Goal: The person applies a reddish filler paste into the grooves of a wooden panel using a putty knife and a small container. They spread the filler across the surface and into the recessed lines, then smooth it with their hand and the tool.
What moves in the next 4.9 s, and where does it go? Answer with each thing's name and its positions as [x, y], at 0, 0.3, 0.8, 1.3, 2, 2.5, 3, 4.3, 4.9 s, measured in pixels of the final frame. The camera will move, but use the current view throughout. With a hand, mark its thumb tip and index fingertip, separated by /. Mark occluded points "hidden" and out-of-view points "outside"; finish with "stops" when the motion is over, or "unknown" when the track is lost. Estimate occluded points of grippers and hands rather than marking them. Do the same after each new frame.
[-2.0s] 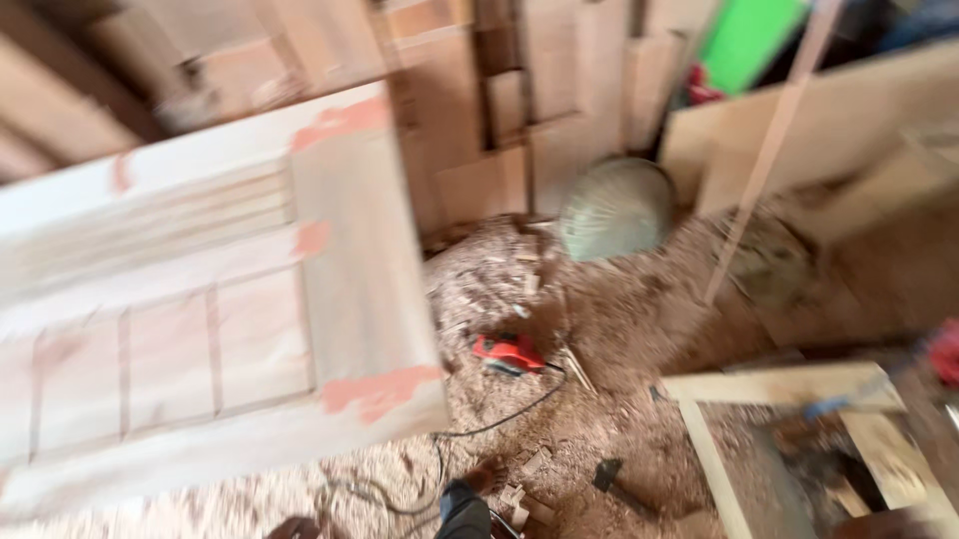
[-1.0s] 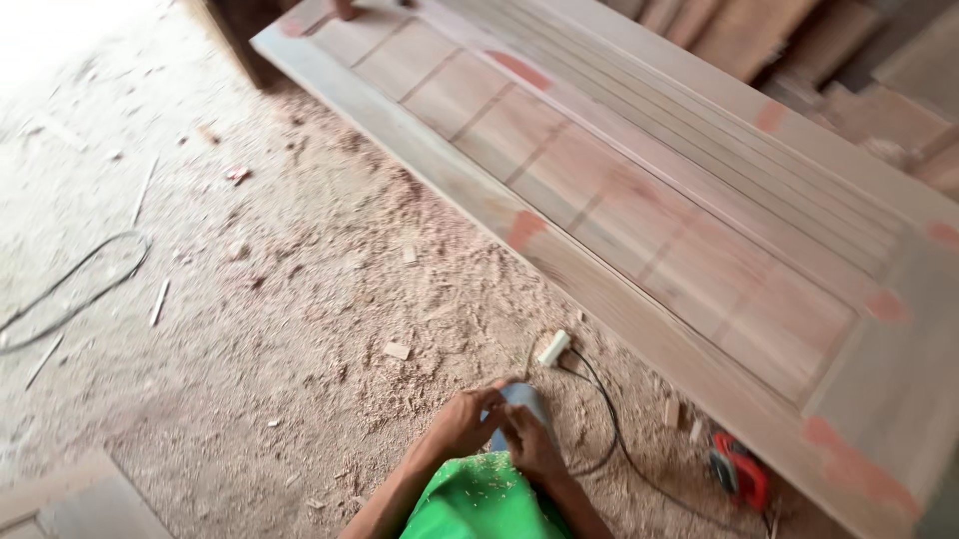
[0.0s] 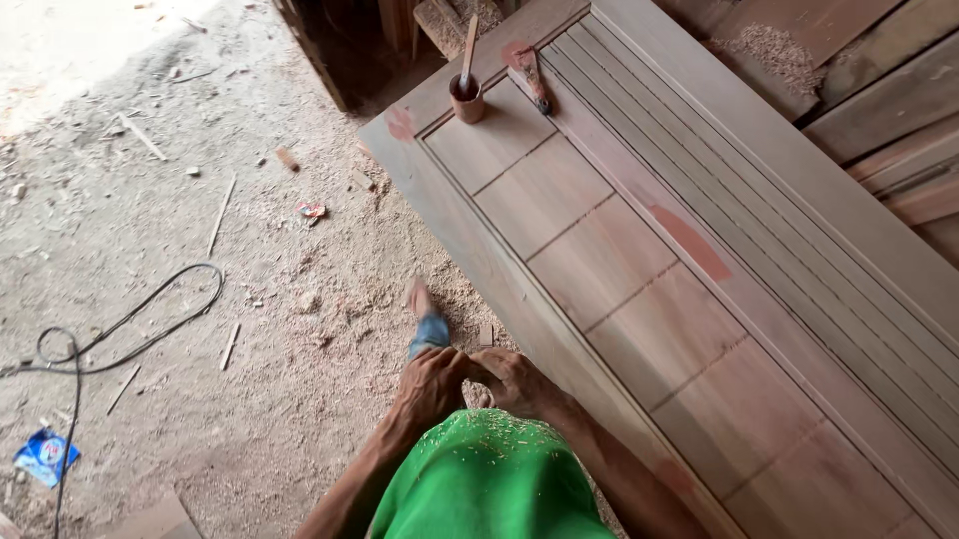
small white glue bottle: hidden hidden [554, 36] outside outside outside outside [605, 2] [609, 8]
left hand: [465, 375]/[463, 367] [459, 254]/[464, 246] [402, 70]/[399, 85] outside/[497, 19] [502, 30]/[492, 45] [503, 15]/[494, 35] stops
right hand: [474, 380]/[467, 357] [475, 256]/[471, 245] [557, 45]/[553, 35] outside outside outside [610, 0]/outside [619, 5]/outside [624, 8]/outside

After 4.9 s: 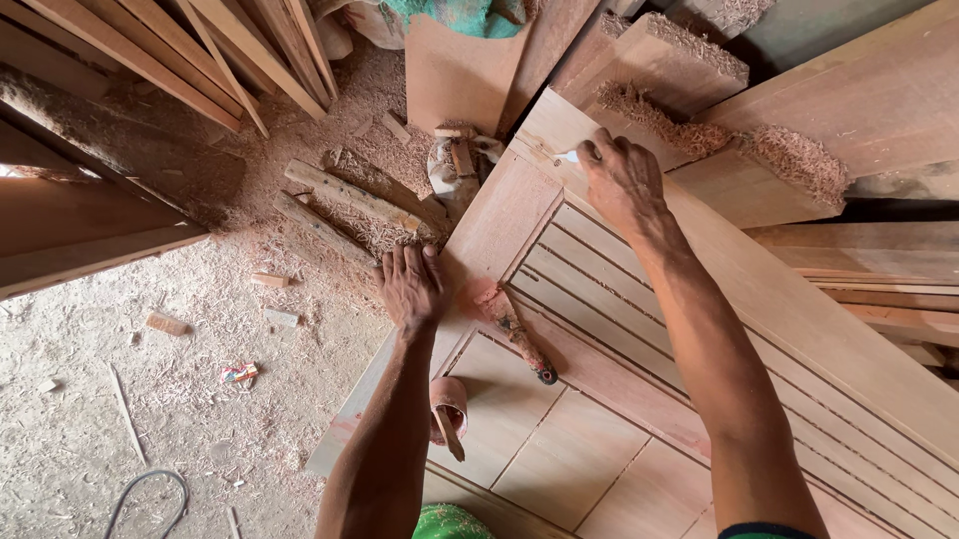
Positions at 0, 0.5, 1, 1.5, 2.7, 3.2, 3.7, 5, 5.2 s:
small white glue bottle: [571, 157] [577, 162] [583, 168] [598, 181] [545, 149] [539, 286] [485, 444] [340, 527] [336, 479]
left hand: [429, 234]/[421, 243] [428, 235]/[419, 244] [428, 231]/[419, 245] [430, 233]/[420, 242] [429, 226]/[418, 235] [433, 227]/[419, 223] [424, 501]/[421, 481] outside [280, 502]/[284, 504]
right hand: [595, 159]/[583, 141] [602, 168]/[590, 153] [609, 177]/[599, 162] [620, 192]/[614, 180] [560, 164]/[555, 137] [534, 308]/[528, 302] [499, 525]/[500, 502] outside [308, 509]/[306, 489]

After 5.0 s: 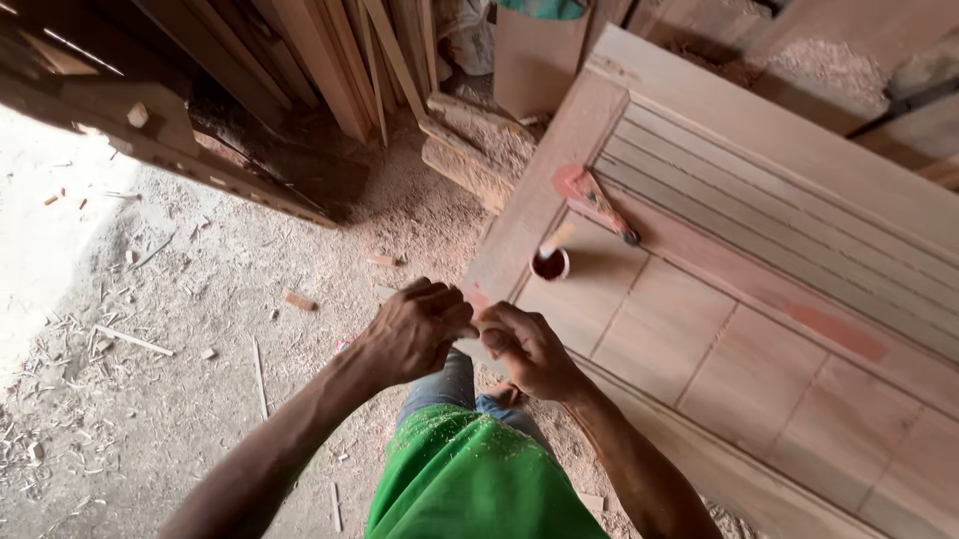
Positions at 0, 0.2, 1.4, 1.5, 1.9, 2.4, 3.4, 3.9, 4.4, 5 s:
small white glue bottle: [474, 335] [470, 301] [451, 131] stops
putty knife with dark handle: [604, 207] [604, 207] [604, 207] [604, 207] [631, 230] [607, 298] [532, 207] [523, 202] [518, 216] [582, 180]
left hand: [458, 325]/[464, 331] [447, 252]/[447, 262] [483, 195]/[464, 180] [491, 226]/[480, 209] [498, 248]/[484, 237] [540, 303]/[536, 249] [446, 311]/[441, 307] [444, 310]/[445, 311] [446, 309]/[445, 309] [444, 294]/[440, 292]
right hand: [483, 333]/[478, 331] [463, 270]/[460, 263] [600, 218]/[617, 187] [594, 214]/[614, 183] [613, 239]/[627, 235] [608, 300]/[601, 301] [509, 236]/[497, 243] [511, 205]/[485, 213] [505, 233]/[505, 227] [577, 177]/[569, 168]

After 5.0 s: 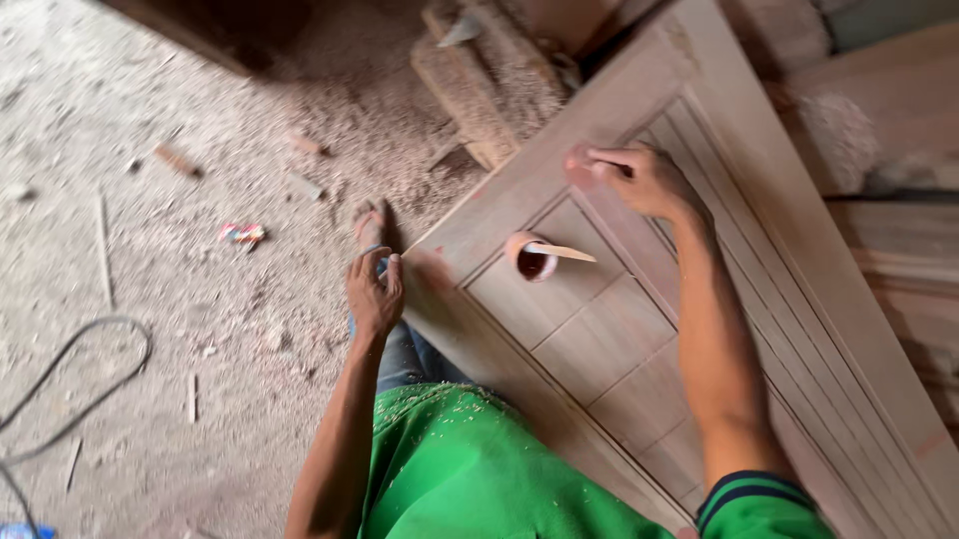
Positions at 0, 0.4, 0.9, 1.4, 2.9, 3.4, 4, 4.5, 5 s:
putty knife with dark handle: [599, 168] [672, 175] [662, 168] [633, 192] [627, 201] [630, 190] [620, 184] [649, 177] [626, 182]
left hand: [397, 247]/[391, 240] [481, 193]/[470, 166] [491, 179]/[480, 168] [500, 175]/[487, 165] stops
right hand: [597, 164]/[590, 147] [666, 162]/[667, 145] [647, 169]/[670, 135] [635, 161]/[653, 152] [636, 160]/[639, 159] [658, 141]/[660, 139] [647, 138]/[643, 135] [655, 128]/[643, 139] [660, 128]/[665, 134]

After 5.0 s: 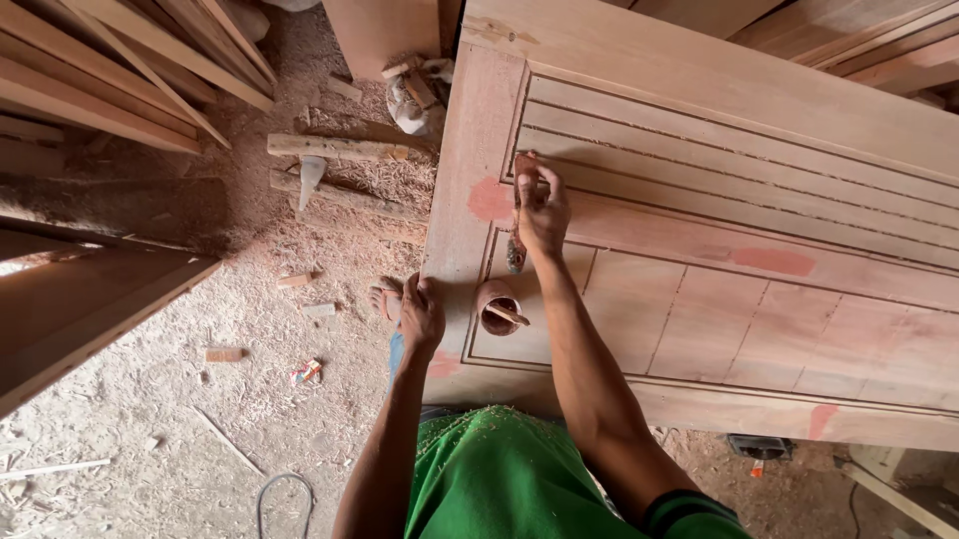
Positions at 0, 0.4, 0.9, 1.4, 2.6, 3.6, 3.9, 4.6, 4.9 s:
putty knife with dark handle: [521, 210] [527, 206] [537, 205] [533, 202] [526, 209] [560, 107] [555, 96] [558, 103] [565, 101]
right hand: [517, 147]/[530, 137] [518, 150]/[519, 148] [527, 168]/[529, 166] [513, 167]/[510, 159] [514, 180]/[523, 159] [526, 136]/[529, 131] [526, 122]/[521, 124] [518, 134]/[517, 122] [522, 116]/[513, 106]

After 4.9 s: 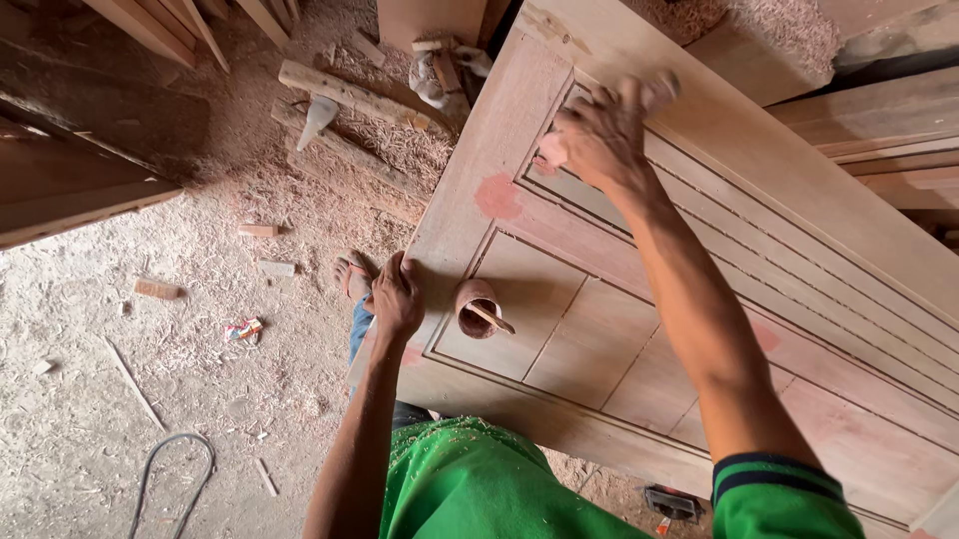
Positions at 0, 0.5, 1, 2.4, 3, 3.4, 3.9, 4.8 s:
putty knife with dark handle: [602, 120] [568, 223] [530, 205] [555, 209] [598, 178] [621, 191] [579, 195] [573, 217]
right hand: [556, 123]/[549, 110] [572, 181]/[555, 196] [525, 172]/[558, 152] [543, 200]/[550, 177] [561, 188]/[555, 178] [577, 185]/[569, 184] [565, 167]/[566, 174] [566, 176]/[555, 195]

